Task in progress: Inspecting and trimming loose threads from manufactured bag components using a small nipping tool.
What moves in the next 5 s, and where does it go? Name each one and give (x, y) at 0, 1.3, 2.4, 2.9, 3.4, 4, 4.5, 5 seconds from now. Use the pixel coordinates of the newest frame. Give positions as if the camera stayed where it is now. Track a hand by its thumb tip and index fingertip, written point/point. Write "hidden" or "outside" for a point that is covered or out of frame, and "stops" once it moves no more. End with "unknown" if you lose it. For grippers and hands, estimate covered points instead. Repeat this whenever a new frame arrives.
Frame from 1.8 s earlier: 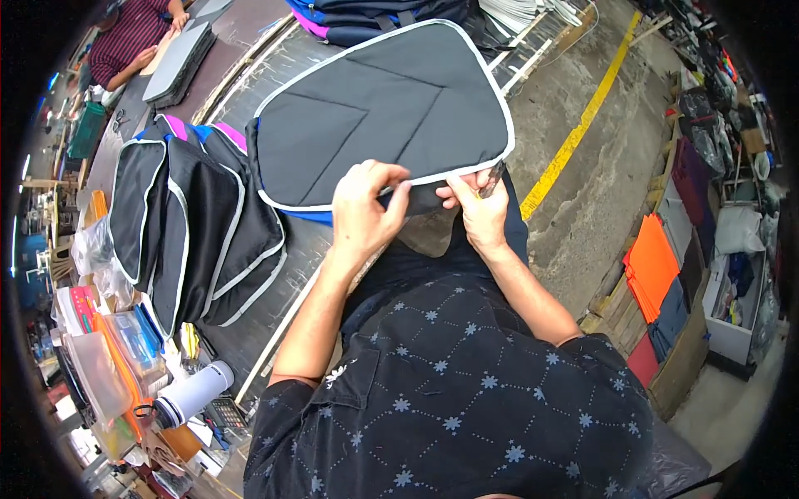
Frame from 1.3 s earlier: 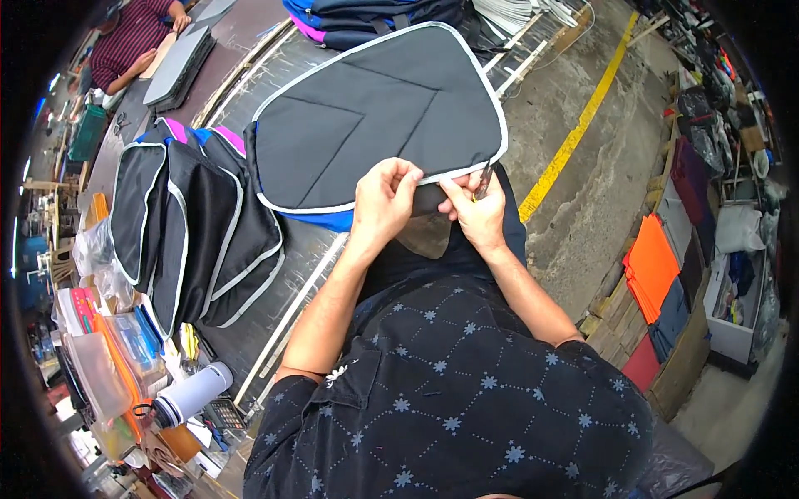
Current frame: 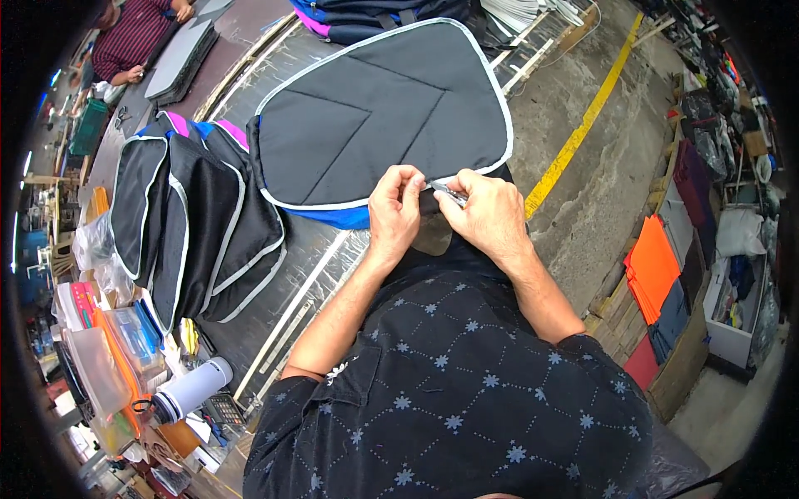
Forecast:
inside-out black and blue backpack with gray binding: (381, 122) (375, 126) (374, 127) (376, 131) (379, 127) (391, 174) (376, 138) (315, 100)
small metal thread nippers: (451, 193) (525, 156) (505, 159) (504, 166) (505, 179) (623, 163) (612, 180) (594, 124)
left hand: (418, 176)/(416, 178) (304, 237)/(290, 222) (312, 219)/(300, 211) (314, 223)/(301, 214) (314, 221)/(292, 205) (263, 193)/(279, 166) (191, 145)/(202, 121) (184, 98)/(201, 52)
right hand: (442, 195)/(457, 191) (502, 141)/(521, 156) (487, 148)/(497, 166) (486, 150)/(497, 167) (482, 178)/(496, 158) (559, 123)/(577, 144) (572, 141)/(579, 166) (495, 111)/(498, 95)

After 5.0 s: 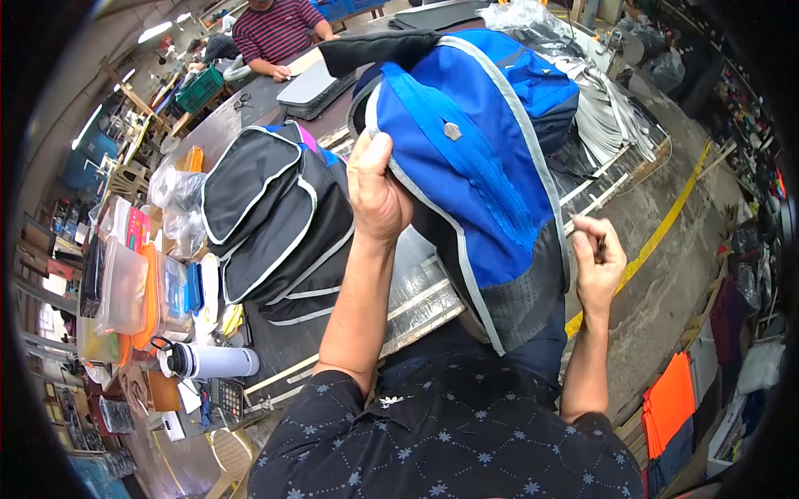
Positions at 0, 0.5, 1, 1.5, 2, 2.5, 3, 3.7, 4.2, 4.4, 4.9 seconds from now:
inside-out black and blue backpack with gray binding: (468, 187) (489, 154) (431, 136) (446, 112) (441, 110) (452, 110) (459, 115) (464, 112) (460, 116) (460, 117) (473, 116)
small metal thread nippers: (637, 252) (620, 187) hidden hidden hidden hidden hidden hidden hidden hidden hidden
left hand: (378, 136)/(400, 109) (435, 247)/(438, 247) (403, 324)/(399, 325) (397, 314)/(390, 316) (382, 316)/(378, 321) (157, 389)/(149, 384) (302, 366)/(300, 360) (335, 355)/(332, 350) (332, 351)/(330, 348) stops
right hand: (571, 231)/(576, 220) (586, 150)/(590, 147) (490, 169)/(494, 169) (498, 176)/(496, 177) (500, 167)/(498, 162) (505, 162)/(506, 159) (513, 197)/(519, 202) (498, 200)/(509, 212) (495, 198)/(505, 212) (498, 200)/(508, 212) (495, 199)/(501, 203)

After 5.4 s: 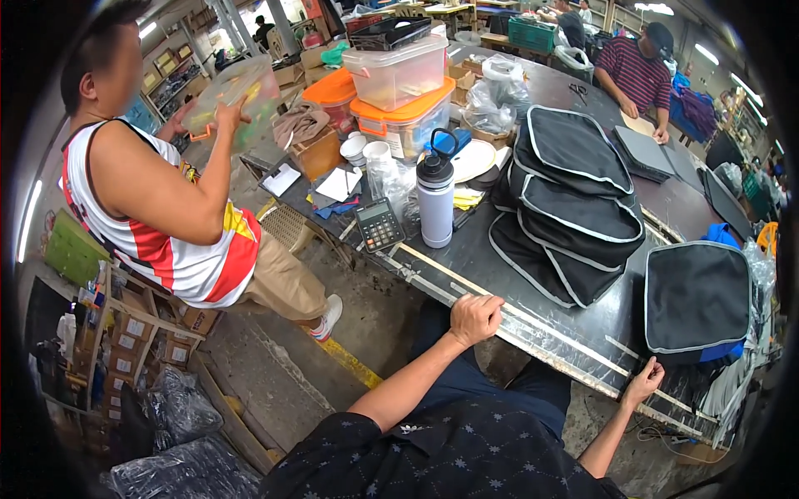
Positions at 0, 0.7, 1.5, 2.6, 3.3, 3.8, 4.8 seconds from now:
left hand: (496, 305)/(499, 303) (367, 197)/(371, 193) (471, 302)/(476, 301) (484, 311)/(489, 309) (483, 311)/(488, 310) (484, 311)/(489, 308) (488, 294)/(479, 296)

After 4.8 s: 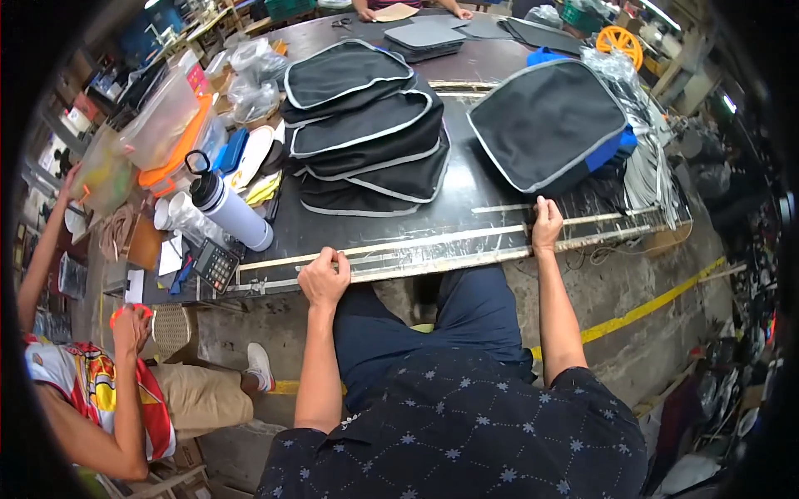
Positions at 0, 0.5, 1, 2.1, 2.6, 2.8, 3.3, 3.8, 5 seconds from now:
inside-out black and blue backpack with gray binding: (549, 127) (549, 134) (546, 129) (424, 197) (428, 203) (426, 203) (430, 210) (481, 179) (477, 187)
small metal thread nippers: hidden hidden hidden hidden hidden hidden (534, 193) (603, 175) (527, 245)
left hand: (337, 253)/(332, 260) (335, 265)/(334, 270) (332, 257)/(330, 262) (337, 214)/(329, 207) (361, 215)/(357, 220) (350, 222)/(352, 228) (323, 267)/(344, 279) (396, 288)/(397, 303) (414, 222)/(407, 202)
right hand: (538, 194)/(536, 210) (525, 215)/(527, 221) (529, 197)/(530, 210) (515, 256)/(516, 269) (485, 186)/(505, 178) (493, 168)/(497, 170) (517, 182)/(500, 183) (584, 152)/(576, 154) (504, 234)/(511, 243)

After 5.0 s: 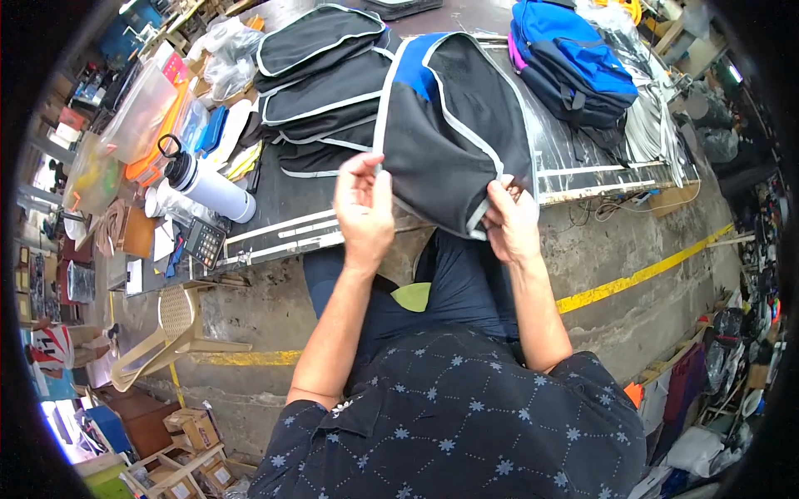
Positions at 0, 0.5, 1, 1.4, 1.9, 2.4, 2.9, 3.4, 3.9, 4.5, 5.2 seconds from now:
inside-out black and blue backpack with gray binding: (452, 131) (440, 153) (442, 155) (439, 152) (447, 156) (450, 159) (453, 173) (449, 171) (453, 167) (447, 176) (445, 176)
small metal thread nippers: (513, 192) (477, 186) (440, 181) (436, 179) hidden hidden hidden hidden (424, 211) (394, 188) (400, 198)
left hand: (385, 173)/(376, 153) (423, 193)/(420, 154) (410, 194)/(412, 167) (408, 194)/(413, 168) (400, 190)/(393, 186) (354, 164)/(352, 177) (349, 183)/(356, 194) (368, 221)/(376, 233) (364, 218)/(359, 211) (371, 219)/(374, 211) (378, 222)/(378, 212)
right hand: (487, 180)/(496, 191) (455, 181)/(446, 168) (430, 190)/(434, 176) (424, 188)/(428, 179) (517, 144)/(523, 144) (533, 161)/(541, 174) (504, 179)/(509, 178) (435, 269)/(442, 275) (415, 213)/(412, 198) (388, 192)/(390, 180) (392, 203)/(394, 196)

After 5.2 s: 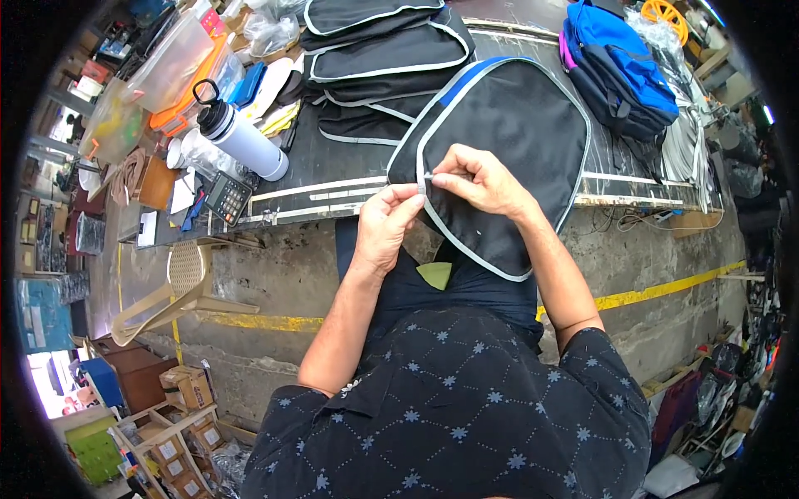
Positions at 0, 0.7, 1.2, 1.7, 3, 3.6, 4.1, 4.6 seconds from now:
inside-out black and blue backpack with gray binding: (494, 162) (495, 169) (532, 149) (440, 126) (478, 179) stops
small metal thread nippers: (447, 177) hidden hidden (551, 160) (584, 192) (578, 199) (577, 199) hidden
left hand: (421, 198)/(422, 188) (472, 243)/(478, 234) (429, 256)/(398, 228) (415, 246)/(398, 216) (332, 194)/(352, 183) (373, 213)/(371, 227) (365, 218)/(372, 228) (363, 218)/(375, 230)
right hand: (438, 181)/(440, 174) (464, 133)/(482, 131) (652, 93)/(659, 120) (505, 151)/(531, 158) (561, 182)/(565, 176) (560, 188)/(558, 184) (559, 188)/(560, 182) (484, 192)/(488, 187)

